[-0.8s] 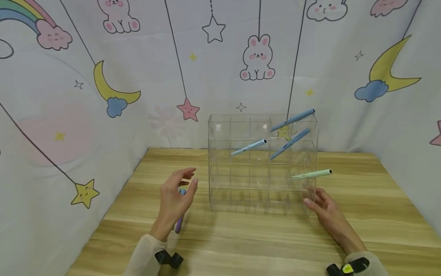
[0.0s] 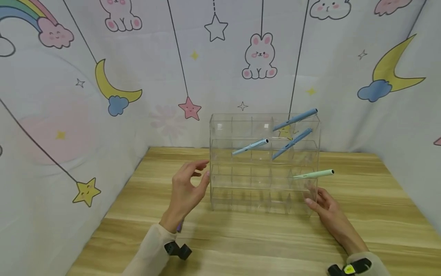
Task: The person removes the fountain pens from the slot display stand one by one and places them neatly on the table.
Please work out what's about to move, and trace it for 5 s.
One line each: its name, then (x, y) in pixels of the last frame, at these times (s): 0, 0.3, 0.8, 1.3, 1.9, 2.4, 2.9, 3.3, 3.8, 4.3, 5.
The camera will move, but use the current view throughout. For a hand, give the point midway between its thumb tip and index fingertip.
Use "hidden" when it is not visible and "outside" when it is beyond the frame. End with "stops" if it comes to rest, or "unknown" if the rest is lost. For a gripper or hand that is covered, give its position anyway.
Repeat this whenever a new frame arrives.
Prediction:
light blue fountain pen: (251, 147) (251, 147) (251, 147) (251, 147) (251, 147) (251, 147) (251, 147) (252, 145) (253, 145) (252, 143) (227, 130)
left hand: (206, 167) (220, 161) (226, 155) (240, 149) (243, 142) (252, 138) (255, 137) (257, 139) (258, 140) (257, 138) (225, 125)

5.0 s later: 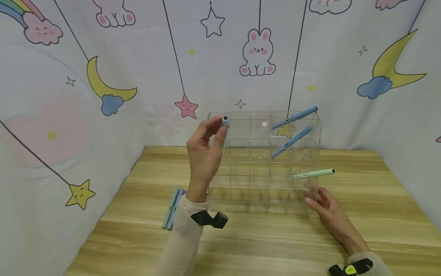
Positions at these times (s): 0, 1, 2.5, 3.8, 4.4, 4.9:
light blue fountain pen: (225, 130) (211, 154) (182, 175) (175, 185) (166, 199) (165, 202)
left hand: (222, 124) (207, 141) (182, 157) (179, 165) (169, 178) (168, 182)

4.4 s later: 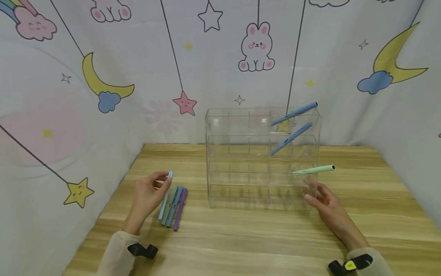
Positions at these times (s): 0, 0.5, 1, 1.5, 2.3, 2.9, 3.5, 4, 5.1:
left hand: (168, 176) (167, 179) (167, 184) (169, 187) (170, 185) (170, 184) (173, 182) (177, 179) (199, 169)

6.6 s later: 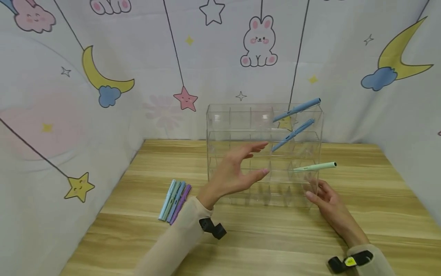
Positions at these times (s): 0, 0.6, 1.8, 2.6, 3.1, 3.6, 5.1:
pale green fountain pen: (315, 167) (315, 167) (315, 167) (319, 166) (319, 166) (318, 156) (257, 169)
left hand: (264, 157) (297, 163) (326, 169) (323, 165) (322, 165) (319, 153) (254, 146)

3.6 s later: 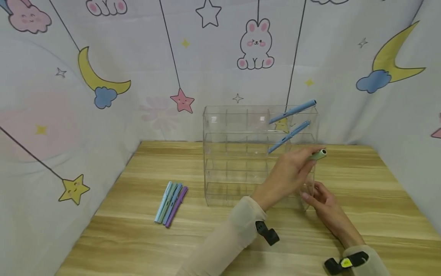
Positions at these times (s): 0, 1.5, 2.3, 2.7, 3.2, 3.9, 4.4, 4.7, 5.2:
pale green fountain pen: (314, 157) (253, 171) (200, 181) (183, 181) (163, 189) (154, 196) (154, 199) stops
left hand: (314, 155) (250, 148) (201, 161) (184, 160) (165, 168) (158, 176) (159, 181) stops

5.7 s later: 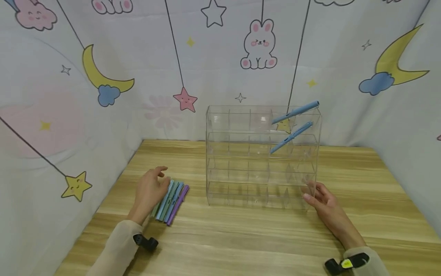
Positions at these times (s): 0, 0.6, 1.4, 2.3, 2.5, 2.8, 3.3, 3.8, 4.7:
steel blue fountain pen: (291, 137) (291, 137) (291, 137) (291, 137) (291, 137) (297, 140) (297, 139) (296, 137) (281, 144)
left hand: (166, 171) (194, 148) (247, 138) (293, 138) (296, 138) (298, 135) (301, 138) (301, 135) (279, 136)

